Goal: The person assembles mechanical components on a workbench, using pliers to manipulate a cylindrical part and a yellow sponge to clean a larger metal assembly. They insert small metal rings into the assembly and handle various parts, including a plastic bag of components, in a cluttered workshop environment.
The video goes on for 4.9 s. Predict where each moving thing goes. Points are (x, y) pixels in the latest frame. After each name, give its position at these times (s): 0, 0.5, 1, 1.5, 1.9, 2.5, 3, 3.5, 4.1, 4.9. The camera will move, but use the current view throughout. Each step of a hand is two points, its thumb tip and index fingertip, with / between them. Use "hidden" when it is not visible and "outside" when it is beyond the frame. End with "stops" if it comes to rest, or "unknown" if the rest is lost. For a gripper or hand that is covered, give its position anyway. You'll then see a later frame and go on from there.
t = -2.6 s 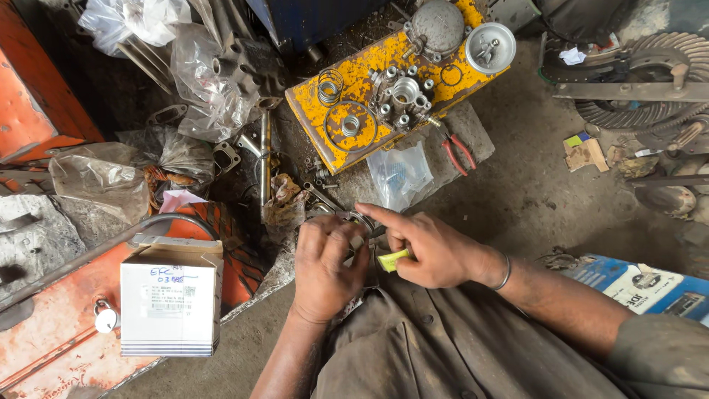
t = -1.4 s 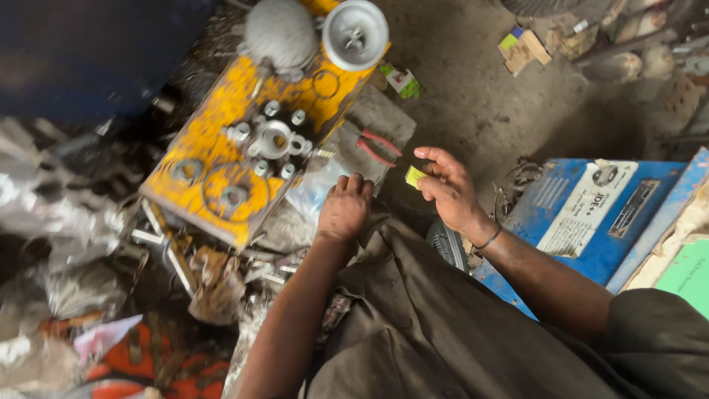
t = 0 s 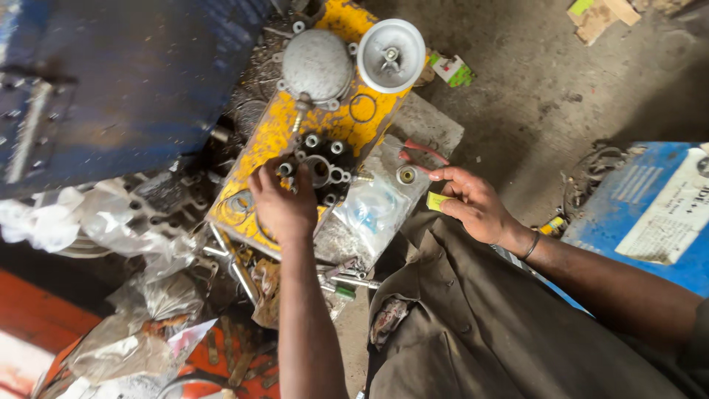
cast metal valve housing with ports: (317, 170) (314, 214) (335, 292) (339, 293) (333, 296) (319, 297) (311, 289) (308, 281) (291, 296) (287, 307)
small yellow packet: (438, 202) (434, 197) (347, 306) (331, 313) (333, 314) (337, 330) (340, 343) (333, 343) (328, 331) (331, 350)
left hand: (306, 166)/(278, 160) (286, 218)/(273, 201) (295, 305)/(300, 278) (294, 309)/(310, 297) (287, 313)/(302, 296) (274, 306)/(286, 292) (267, 296)/(278, 283) (268, 289)/(278, 278) (247, 306)/(249, 285) (233, 318)/(230, 302)
right hand: (442, 205)/(433, 180) (443, 200)/(426, 173) (357, 307)/(328, 275) (343, 310)/(312, 289) (343, 310)/(311, 295) (354, 320)/(319, 328) (341, 344)/(314, 321) (336, 344)/(296, 308) (344, 325)/(289, 326) (340, 348)/(289, 334)

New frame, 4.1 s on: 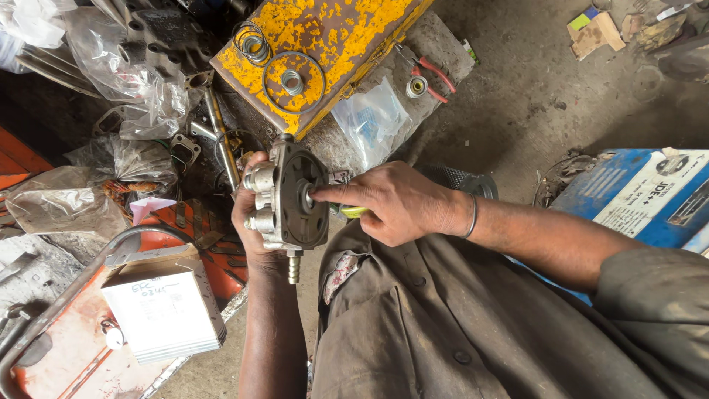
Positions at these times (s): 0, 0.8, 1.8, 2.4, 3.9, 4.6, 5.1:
cast metal valve housing with ports: (291, 197) (288, 201) (315, 219) (330, 224) (322, 222) (323, 221) (311, 218)
small yellow packet: (353, 212) (359, 222) (362, 210) hidden (330, 209) (330, 208) (368, 117)
left hand: (257, 177)/(263, 155) (245, 179)/(245, 158) (286, 219)/(303, 207) (308, 220)/(316, 210) (295, 219)/(317, 210) (295, 218)/(316, 210) (284, 216)/(312, 207)
right hand: (367, 212)/(315, 193) (375, 219)/(312, 202) (378, 206)/(332, 199) (364, 201)/(340, 214) (341, 208)/(321, 187) (340, 206)/(323, 192) (379, 119)/(372, 101)

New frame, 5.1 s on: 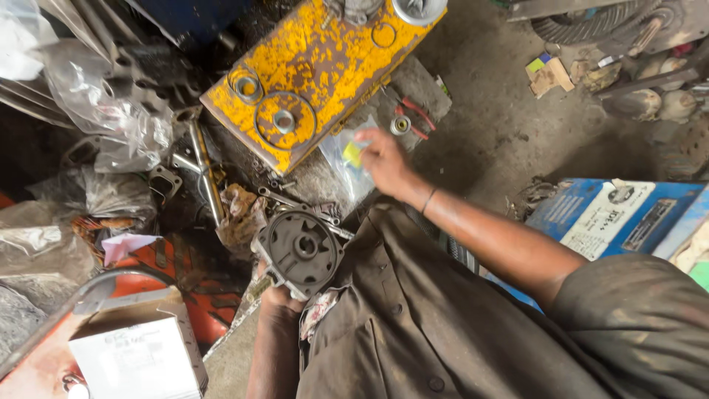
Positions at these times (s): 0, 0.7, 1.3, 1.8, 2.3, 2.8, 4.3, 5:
cast metal valve housing with ports: (299, 250) (298, 233) (326, 205) (322, 211) (317, 207) (343, 193) (345, 229) (331, 230)
small yellow packet: (353, 153) (345, 103) stops
grooved cylindrical metal piston: (400, 125) (400, 125) (400, 125) (400, 125) (400, 125) (400, 125) (403, 145) (406, 176)
left hand: (272, 250)/(300, 239) (241, 235)/(278, 213) (274, 226)/(281, 200) (254, 203)/(282, 196) (257, 200)/(284, 194) (300, 196)/(280, 196) (286, 222)/(330, 197) (283, 215)/(329, 192)
right hand: (363, 154)/(356, 137) (358, 203)/(342, 192) (360, 226)/(320, 221) (361, 215)/(326, 213) (359, 223)/(328, 214) (332, 250)/(335, 170) (398, 156)/(403, 125) (431, 178)/(412, 151)

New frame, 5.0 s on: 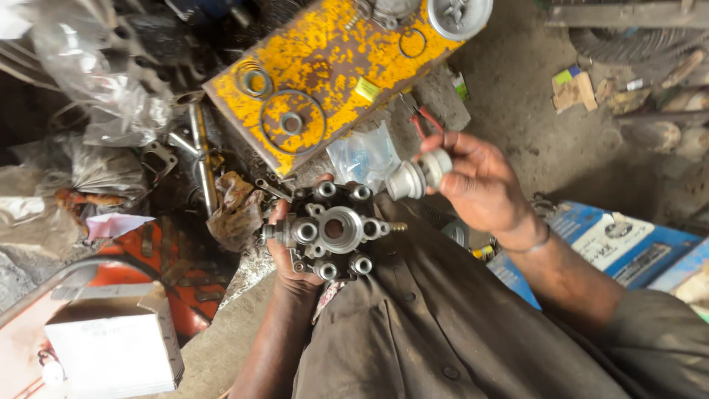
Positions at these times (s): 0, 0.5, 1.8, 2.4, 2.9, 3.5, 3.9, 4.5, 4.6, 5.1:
cast metal valve housing with ports: (333, 231) (275, 302) (370, 153) (420, 64) (418, 54) (429, 43) (429, 43) (398, 61) (399, 60) (398, 47)
grooved cylindrical metal piston: (419, 175) (334, 274) (408, 115) (433, 70) (420, 69) (445, 77) (407, 144) (463, 170) (462, 177) hidden
left hand: (280, 200)/(331, 179) (244, 253)/(289, 214) (310, 123)/(330, 108) (319, 50)/(350, 60) (340, 39)/(348, 49) (313, 32)/(316, 41) (385, 160)/(389, 154) (396, 91)/(406, 102) (400, 92)/(408, 107) (415, 81)/(420, 93)
right hand: (446, 181)/(429, 147) (333, 299)/(337, 251) (439, 110)/(421, 109) (467, 62)/(445, 59) (448, 65)/(439, 58) (477, 73)/(468, 62) (438, 129)/(413, 128) (485, 152)/(460, 151) (463, 152)/(448, 160) (371, 149)/(374, 142)

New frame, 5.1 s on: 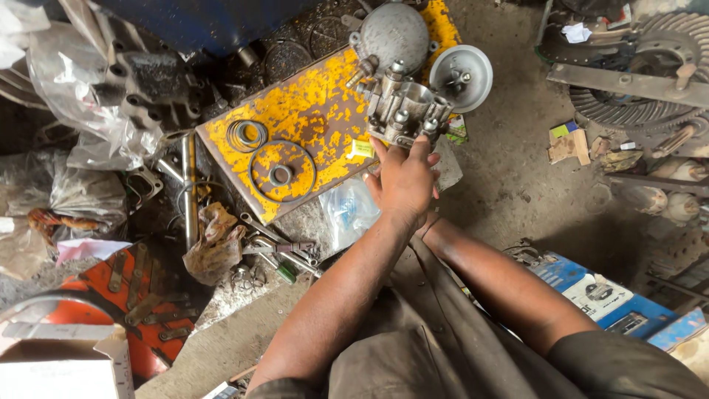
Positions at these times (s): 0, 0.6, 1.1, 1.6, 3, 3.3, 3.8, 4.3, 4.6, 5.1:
small yellow packet: (361, 150) (388, 189) (407, 216) (399, 190) (341, 164) stops
grooved cylindrical metal piston: hidden hidden (414, 251) (401, 230) (336, 241) (334, 243) (341, 233) (322, 225) (335, 228) (326, 216)
left hand: (420, 136)/(424, 146) (419, 135)/(423, 145) (407, 164)/(417, 172) (378, 219)/(380, 207) (341, 254)/(337, 226) (338, 253)/(333, 227) (346, 251)/(335, 218) (310, 213)/(321, 219) (322, 212)/(339, 222) (299, 203)/(330, 229)
right hand: (371, 190)/(375, 184) (380, 192)/(382, 192) (409, 222)/(405, 218) (401, 204)/(396, 196) (365, 177)/(372, 139) (358, 182)/(356, 153) (375, 261)/(349, 211) (364, 276)/(348, 236) (358, 259)/(347, 213) (377, 251)/(370, 223)

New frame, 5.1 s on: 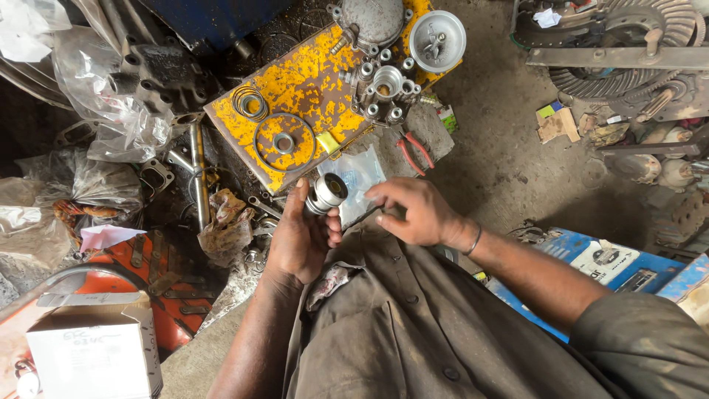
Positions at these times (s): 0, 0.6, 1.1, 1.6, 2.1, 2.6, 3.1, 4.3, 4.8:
grooved cylindrical metal piston: (326, 194) (332, 181) (329, 188) (339, 188) (346, 189) (354, 205) (356, 197) (345, 199) (357, 203)
left hand: (298, 183)/(331, 207) (325, 197)/(328, 180) (322, 198)/(331, 177) (344, 204)/(338, 178) (344, 203)/(339, 176) (337, 200)/(345, 207) (352, 218)/(346, 191) (338, 200)/(345, 197) (360, 218)/(346, 189)
right hand: (379, 221)/(369, 193) (399, 230)/(347, 188) (402, 217)/(365, 173) (367, 242)/(360, 171) (363, 205)/(357, 178) (368, 215)/(362, 190) (373, 205)/(363, 184) (382, 218)/(366, 182) (373, 210)/(355, 186)

